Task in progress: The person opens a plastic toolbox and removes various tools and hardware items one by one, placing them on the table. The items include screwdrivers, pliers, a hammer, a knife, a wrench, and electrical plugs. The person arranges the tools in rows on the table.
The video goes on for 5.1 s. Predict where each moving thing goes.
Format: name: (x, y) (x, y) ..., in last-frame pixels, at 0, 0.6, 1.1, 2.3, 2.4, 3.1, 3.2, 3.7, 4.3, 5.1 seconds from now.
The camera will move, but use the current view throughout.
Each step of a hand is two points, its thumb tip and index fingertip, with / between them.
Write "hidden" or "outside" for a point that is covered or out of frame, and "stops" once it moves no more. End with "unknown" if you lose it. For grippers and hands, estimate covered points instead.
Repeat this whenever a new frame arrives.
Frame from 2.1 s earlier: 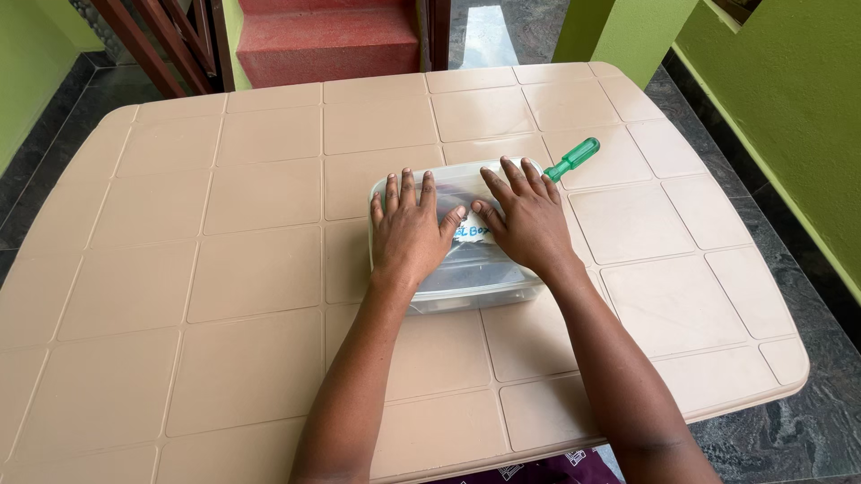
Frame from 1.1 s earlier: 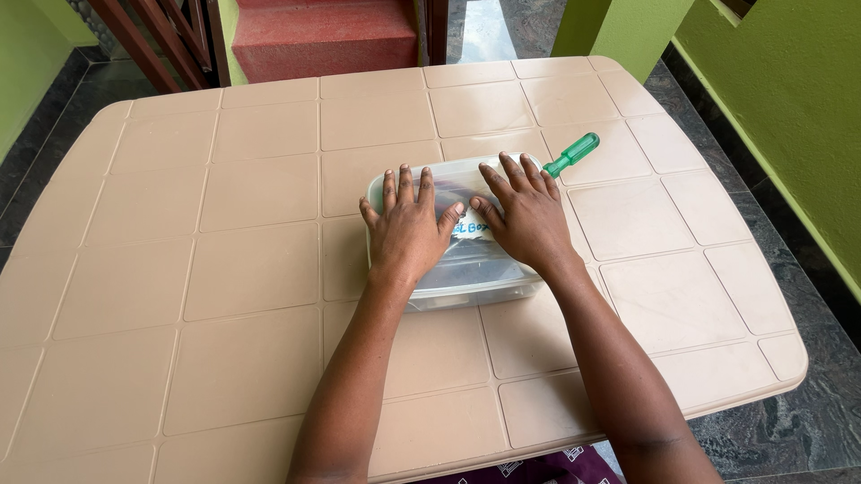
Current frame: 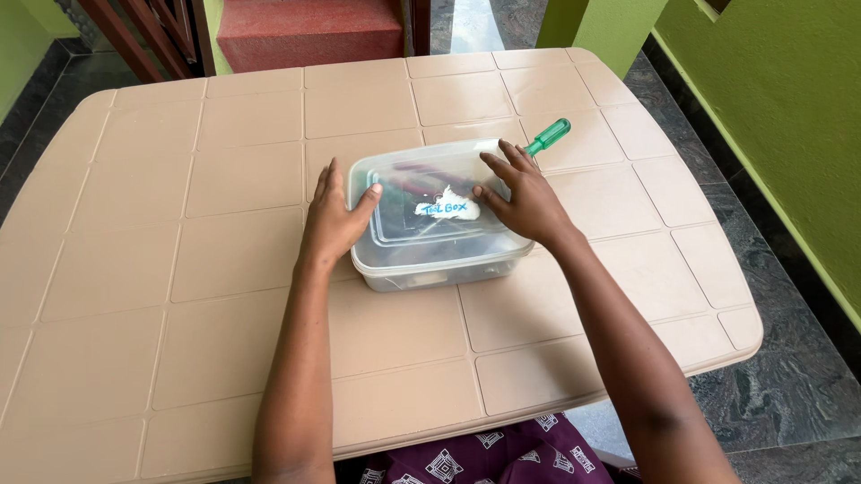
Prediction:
translucent toolbox lid with label: (437, 206) (443, 179) (677, 223) (650, 256) stops
long screwdriver with green handle and yellow shaft: (533, 148) (533, 148) (533, 148) (488, 187) (474, 197) (621, 114) (608, 126) (447, 114) (239, 220) (223, 224)
green-handled screwdriver with steel shaft: hidden hidden (414, 206) (414, 206) (414, 206) (414, 206) (414, 206) (414, 206) (414, 206) (387, 183)
left hand: (380, 186)/(331, 156) (400, 178)/(348, 140) (668, 255)/(647, 197) (480, 203)/(477, 199) (458, 210)/(456, 206) (584, 171)/(588, 138) (592, 165)/(578, 136) (447, 148)/(455, 138) (250, 252)/(245, 249) (430, 207)/(444, 200)
right hand: (474, 191)/(484, 154) (494, 185)/(498, 157) (727, 234)/(732, 213) (548, 166)/(527, 142) (530, 161)/(518, 148) (618, 184)/(627, 178) (601, 192)/(602, 188) (433, 200)/(451, 141) (261, 291)/(249, 251) (460, 205)/(456, 195)

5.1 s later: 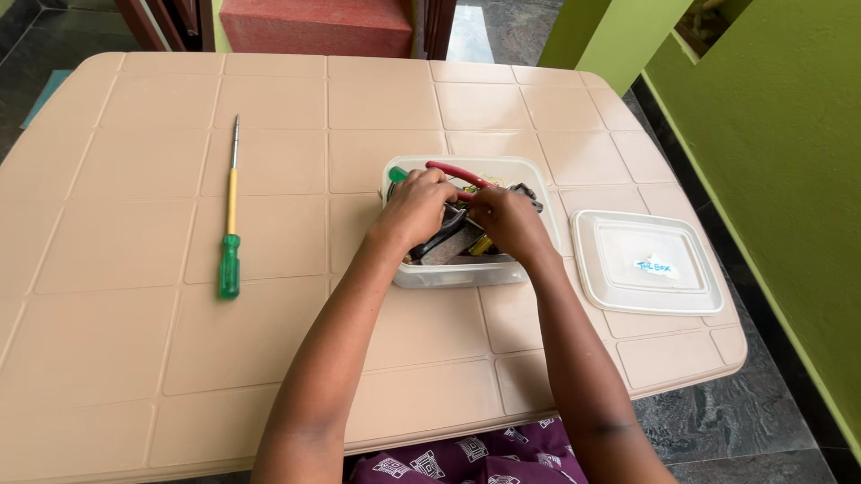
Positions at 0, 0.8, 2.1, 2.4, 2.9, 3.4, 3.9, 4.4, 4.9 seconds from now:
green-handled screwdriver with steel shaft: (402, 177) (342, 146) (232, 233) stops
red-handled pliers: (478, 187) (478, 187) (460, 197) (459, 188) (356, 136) (115, 232) (102, 244) (85, 239) (85, 239)
left hand: (441, 204)/(455, 198) (343, 166)/(330, 151) (451, 208)/(456, 177) (445, 207)/(445, 167) (363, 163)/(329, 152) (133, 252)/(88, 256) (127, 263)/(62, 258) (416, 212)/(415, 207) (430, 237)/(420, 214)
right hand: (471, 203)/(467, 194) (414, 173)/(408, 151) (467, 216)/(470, 190) (469, 200)/(468, 174) (365, 188)/(361, 145) (166, 293)/(126, 255) (141, 278)/(114, 257) (437, 177)/(432, 165) (447, 207)/(448, 204)

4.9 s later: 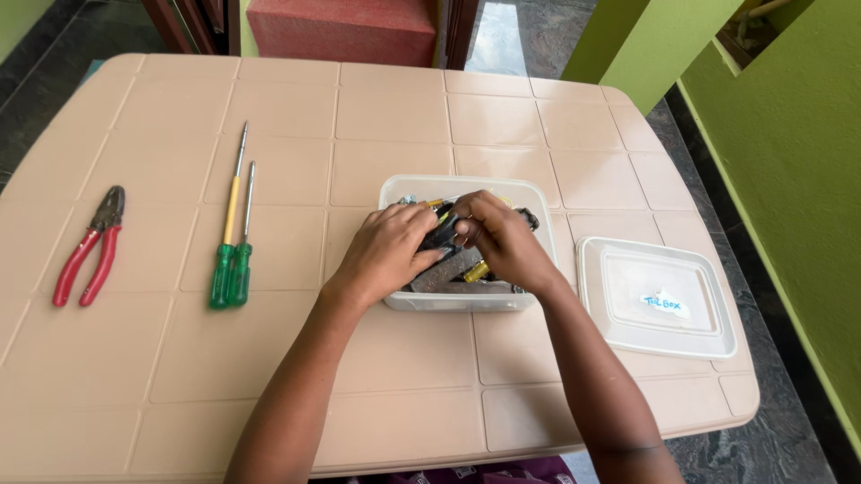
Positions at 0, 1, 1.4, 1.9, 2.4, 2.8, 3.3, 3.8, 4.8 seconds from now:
black semicircular grinder guard: (439, 231) (335, 130) (333, 138) stops
yellow-green wire bundle: (443, 210) (443, 210) (444, 202) (429, 110) (423, 141) stops
small orange screwdriver: (411, 201) (411, 201) (411, 201) (411, 201) (411, 201) (333, 181) (217, 152) (206, 225) (211, 231)
left hand: (439, 251)/(430, 226) (363, 153)/(355, 141) (419, 208)/(423, 204) (399, 112)/(405, 105) (414, 116)/(411, 118) (414, 207)/(414, 199) (221, 162)/(214, 169) (219, 232)/(208, 232) (462, 230)/(455, 224)
right hand: (459, 222)/(461, 218) (387, 125)/(387, 112) (465, 216)/(462, 197) (447, 126)/(450, 113) (427, 134)/(425, 125) (436, 206)/(439, 200) (258, 190)/(255, 163) (254, 233)/(242, 221) (485, 216)/(486, 207)

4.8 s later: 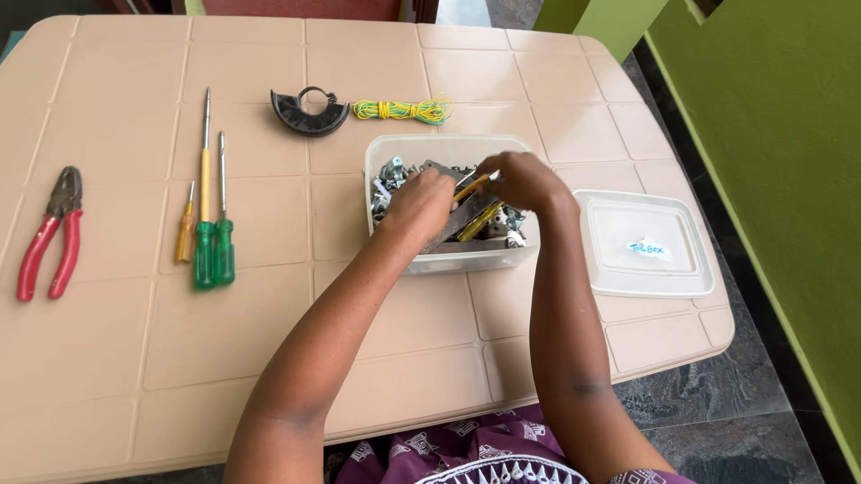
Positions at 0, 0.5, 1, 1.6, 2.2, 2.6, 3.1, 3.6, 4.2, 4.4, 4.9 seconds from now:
long screwdriver with green handle and yellow shaft: (204, 187) (204, 187) (204, 187) (204, 187) (204, 187) (204, 187) (204, 187) (167, 195) (109, 192) stops
green-handled screwdriver with steel shaft: (222, 214) (222, 214) (222, 214) (222, 214) (222, 214) (222, 214) (222, 214) (178, 212) (137, 219) stops
small orange screwdriver: (186, 229) (186, 229) (186, 229) (186, 229) (186, 229) (186, 229) (191, 231) (119, 219) (63, 213) (124, 201) (174, 248)
black-handled screwdriver with yellow shaft: (460, 196) (449, 201) (443, 207) (409, 183) (363, 152) (276, 202) (237, 218) (188, 214) (142, 227) (147, 212) (147, 212)
left hand: (455, 202)/(447, 197) (424, 222)/(434, 206) (416, 224)/(423, 221) (447, 224)/(434, 220) (363, 182)/(351, 169) (265, 219)/(261, 211) (200, 250)/(187, 249) (142, 233)/(138, 237) (98, 232)/(86, 231) (149, 229)/(135, 219) (163, 300)/(138, 256)
right hand: (477, 185)/(476, 176) (479, 175)/(479, 169) (463, 155)/(459, 149) (410, 175)/(407, 171) (380, 170)/(377, 138) (275, 247)/(259, 208) (245, 257)/(236, 222) (187, 254)/(190, 218) (160, 255)/(154, 232) (172, 221)/(177, 208) (181, 254)/(199, 228)

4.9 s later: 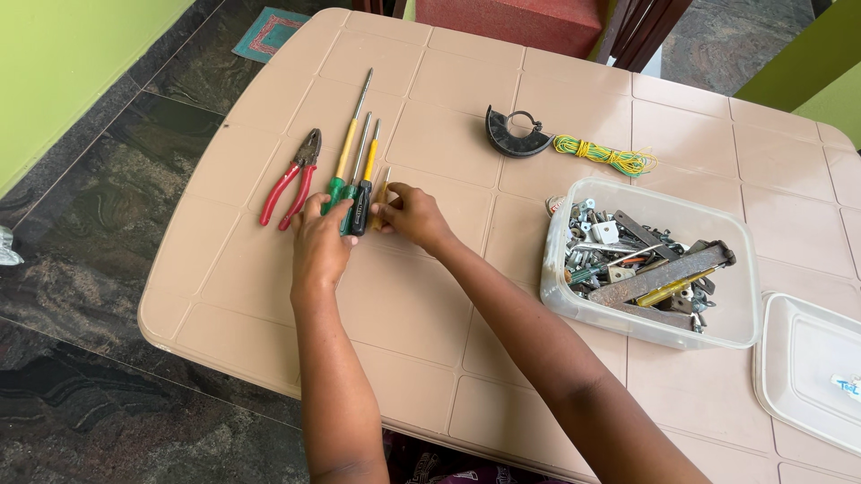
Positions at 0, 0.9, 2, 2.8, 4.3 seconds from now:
small orange screwdriver: (381, 203) hidden (397, 209) (357, 181) (373, 201)
small dark green screwdriver: (603, 266) (603, 266) (495, 158) (384, 188) (364, 199)
left hand: (350, 243)/(347, 200) (421, 182)/(413, 154) (489, 162)/(499, 168) (359, 200)/(353, 213) (353, 234)/(347, 225)
right hand: (375, 209)/(389, 192) (485, 206)/(487, 174) (496, 213)/(504, 180) (403, 217)/(399, 206) (398, 239)/(377, 201)

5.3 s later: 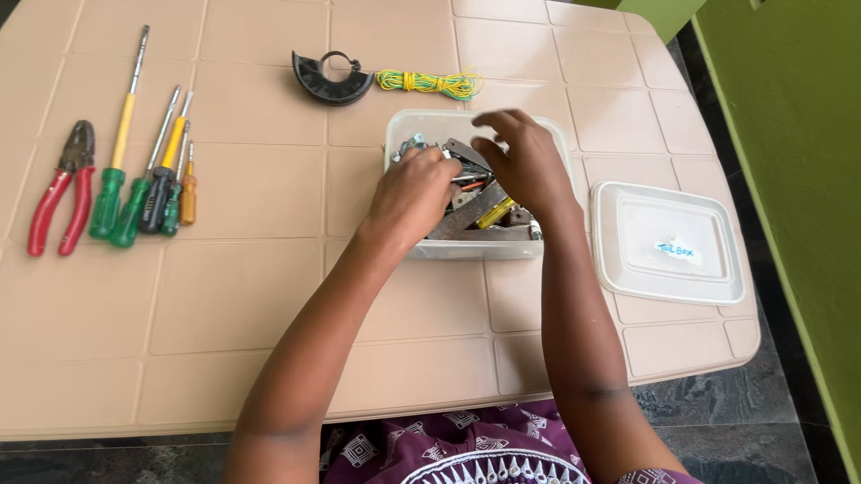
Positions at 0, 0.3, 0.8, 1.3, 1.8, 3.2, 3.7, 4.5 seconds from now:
rusty flat chisel with head: (474, 208) (494, 193) (520, 158) (524, 153) (343, 89) (285, 97) stops
dark rusty metal bar: (487, 234) (487, 234) (487, 234) (487, 234) (487, 234) (487, 234) (488, 224) (395, 109)
left hand: (457, 189)/(452, 179) (494, 234)/(478, 191) (475, 190)/(473, 165) (487, 171)/(485, 139) (315, 108)/(304, 70) (445, 148)/(449, 147) (459, 232)/(456, 217) (363, 112)/(367, 90)
right hand: (473, 143)/(473, 124) (504, 172)/(499, 167) (535, 148)/(541, 122) (553, 155)/(547, 128) (390, 105)/(391, 75) (490, 175)/(485, 167) (517, 182)/(510, 171) (427, 130)/(420, 96)

